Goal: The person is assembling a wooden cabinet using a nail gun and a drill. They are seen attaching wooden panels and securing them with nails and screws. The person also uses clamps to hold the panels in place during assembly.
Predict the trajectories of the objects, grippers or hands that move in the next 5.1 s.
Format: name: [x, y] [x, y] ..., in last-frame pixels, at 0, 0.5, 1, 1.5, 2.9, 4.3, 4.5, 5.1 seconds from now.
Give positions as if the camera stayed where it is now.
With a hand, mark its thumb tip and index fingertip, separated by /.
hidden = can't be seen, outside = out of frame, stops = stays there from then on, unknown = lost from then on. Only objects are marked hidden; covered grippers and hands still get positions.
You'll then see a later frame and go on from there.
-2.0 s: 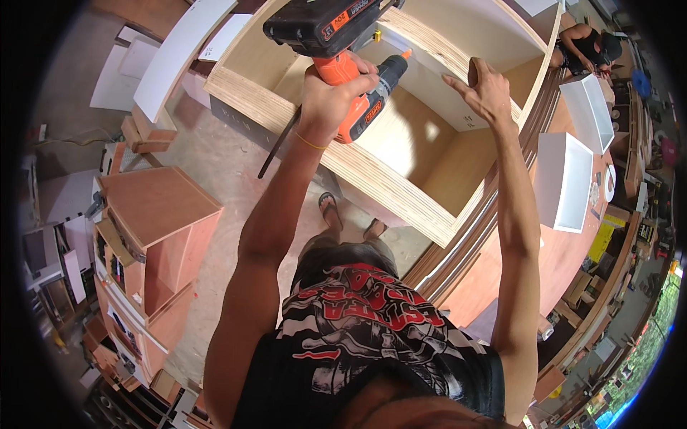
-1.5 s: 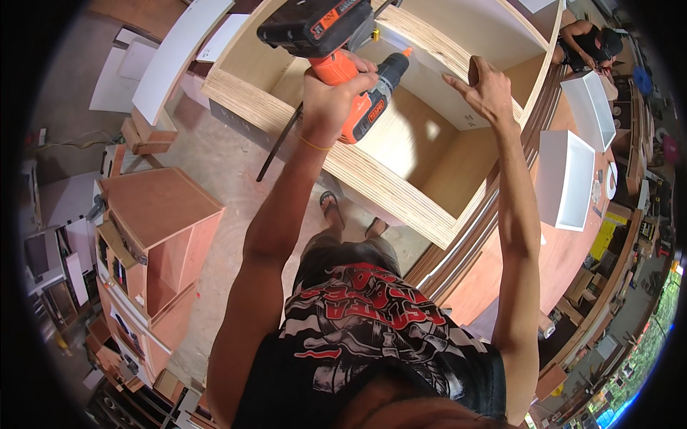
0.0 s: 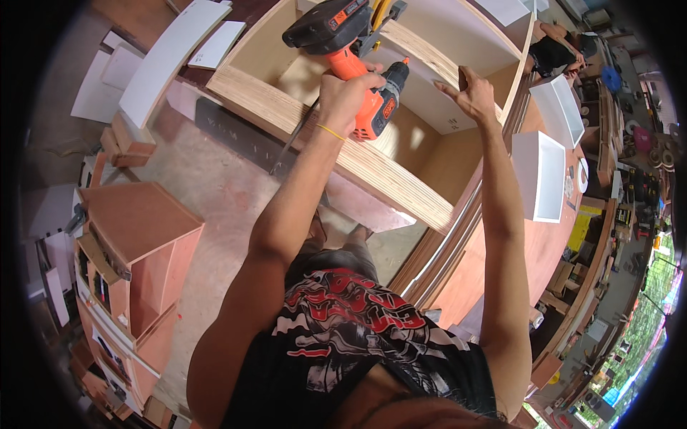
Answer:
orange and black cordless drill: [350, 69] [286, 126] [114, 203] [205, 66] [221, 75] stops
left hand: [382, 78]/[376, 70] [316, 130]/[309, 115] [116, 190]/[115, 181] [217, 61]/[213, 58] [125, 298]/[128, 294] [113, 304]/[114, 304] [136, 342]/[137, 341] [184, 407]/[186, 405]
right hand: [437, 85]/[461, 83] [434, 84]/[458, 83] [419, 69]/[438, 48] [426, 74]/[441, 57] outside [100, 266]/[96, 271] [98, 261]/[96, 260] [106, 327]/[106, 322]

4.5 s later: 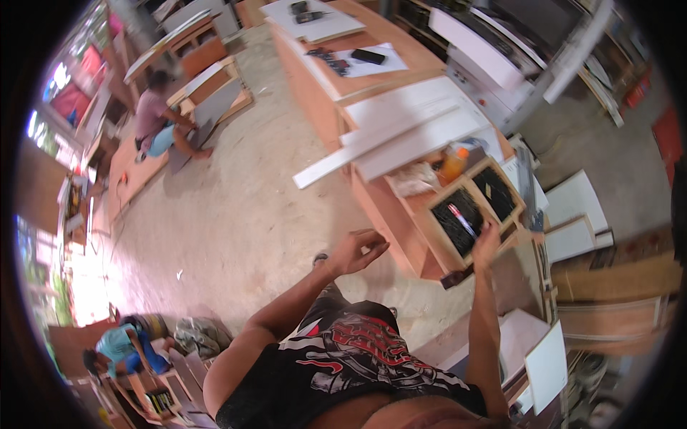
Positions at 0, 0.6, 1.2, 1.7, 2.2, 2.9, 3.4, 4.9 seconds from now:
yellow and gray cordless drill: [304, 13] [304, 13] [304, 13] [322, 22] [328, 28] [285, 42] [294, 197] outside
small dark screw: hidden hidden hidden hidden hidden [265, 203] [252, 307] outside
left hand: [385, 247]/[383, 245] [237, 153]/[238, 156] [267, 51]/[271, 55] [318, 10]/[307, 18] [327, 18]/[316, 28] [288, 39]/[296, 40] [283, 196]/[293, 212] outside
right hand: [488, 224]/[490, 219] [422, 155]/[423, 155] [340, 117]/[345, 124] [308, 133]/[319, 137] [280, 135]/[283, 140] [261, 201]/[266, 205] [248, 305]/[255, 306] outside

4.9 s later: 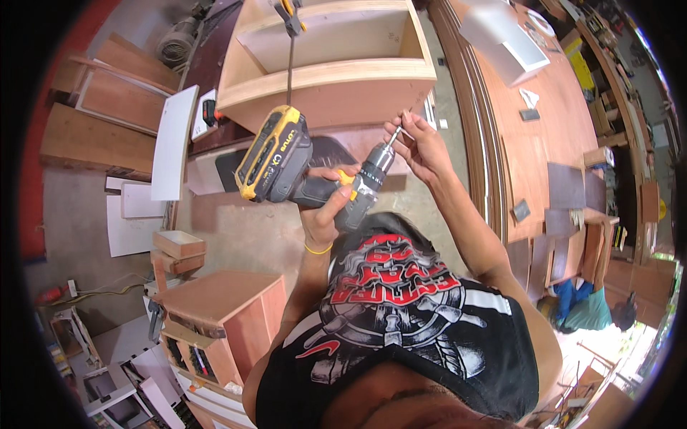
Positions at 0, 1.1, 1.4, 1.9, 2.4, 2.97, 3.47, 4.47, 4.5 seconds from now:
yellow and gray cordless drill: [317, 189] [300, 28] [298, 29] [296, 27] [295, 26] [297, 30] [298, 28] [300, 22] [300, 22]
small dark screw: [407, 117] [323, 30] [324, 30] [325, 29] [325, 29] [326, 30] [323, 13] stops
left hand: [347, 192]/[335, 174] [318, 45]/[308, 42] [318, 46]/[308, 43] [319, 46]/[308, 42] [318, 45]/[312, 41] [321, 45]/[313, 41] [320, 45]/[312, 43] [316, 46]/[306, 42] [316, 46]/[306, 42]
right hand: [408, 114]/[401, 117] [324, 33]/[315, 40] [325, 34]/[316, 41] [327, 32]/[318, 38] [328, 32]/[316, 38] [329, 32]/[317, 38] [373, 25]/outside [383, 28]/[377, 12] [383, 28]/[377, 12]

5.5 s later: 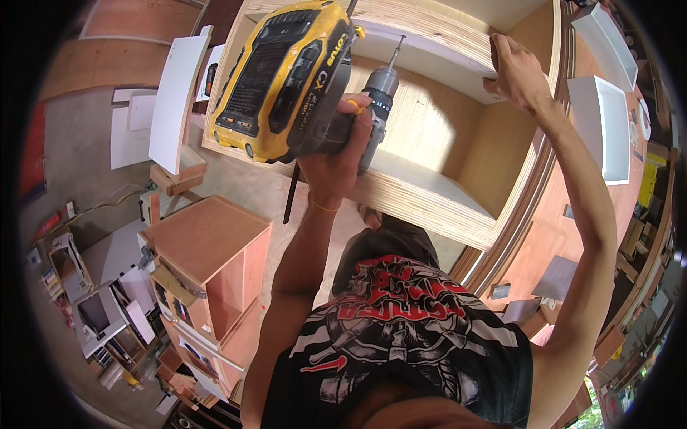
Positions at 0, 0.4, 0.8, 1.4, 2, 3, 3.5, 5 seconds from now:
yellow and gray cordless drill: [326, 123] [321, 120] [324, 118] [323, 113] [333, 102] [308, 113] [195, 306] [246, 87]
left hand: [365, 115]/[351, 105] [364, 112]/[347, 100] [364, 107]/[351, 101] [367, 100]/[357, 95] [372, 88]/[366, 81] [355, 101]/[345, 89] [207, 298]/[194, 278] [239, 84]/[250, 72]
right hand: [494, 76]/[498, 47] [493, 73]/[500, 52] [494, 73]/[502, 54] [497, 75]/[500, 43] [497, 75]/[498, 43] [479, 72]/[492, 41] [404, 40]/[421, 16] [443, 61]/[452, 23]

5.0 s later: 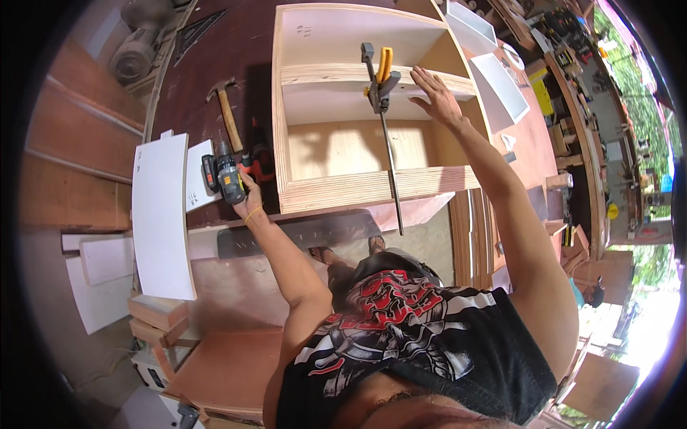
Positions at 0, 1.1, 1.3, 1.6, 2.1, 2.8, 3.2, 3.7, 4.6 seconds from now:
yellow and gray cordless drill: [234, 184] [285, 153] stops
gray and yellow bar clamp: [379, 94] [379, 94] [371, 94] [378, 94] [441, 98] [487, 96] [479, 109] stops
left hand: [226, 183]/[231, 170] [360, 124]/[333, 86] [362, 117]/[335, 77] [365, 117]/[348, 79] [438, 118]/[418, 82] [434, 98]/[410, 99] [437, 73]/[421, 85] [433, 75]/[420, 91] [437, 79]/[427, 87]
right hand: [412, 100]/[413, 72] [434, 94]/[430, 79] [450, 92]/[452, 74] [453, 104]/[452, 71] [464, 79]/[462, 63] [472, 82]/[472, 64] [502, 85]/[492, 73] stops

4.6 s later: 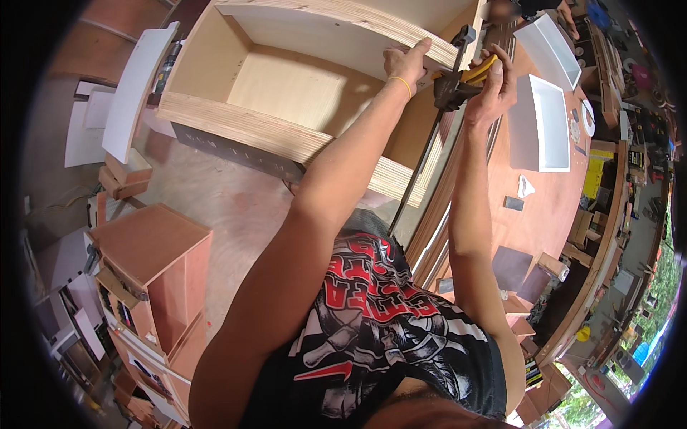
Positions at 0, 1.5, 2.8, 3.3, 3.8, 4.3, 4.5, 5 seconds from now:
gray and yellow bar clamp: [450, 90] [450, 90] [451, 88] [449, 88] [449, 87] [450, 88] [472, 80] [466, 86]
left hand: [425, 41]/[417, 51] [430, 43]/[417, 48] [427, 42]/[415, 48] [427, 40]/[411, 48] [430, 42]/[407, 50] [445, 55]/[431, 56] [499, 64]/[478, 55] [529, 72]/[506, 71]
right hand: [498, 63]/[494, 48] [515, 67]/[500, 70] [520, 64]/[497, 59] [507, 61]/[496, 66] [518, 60]/[497, 55] [512, 57]/[496, 68] [529, 71]/[498, 51] [512, 91]/[511, 56]

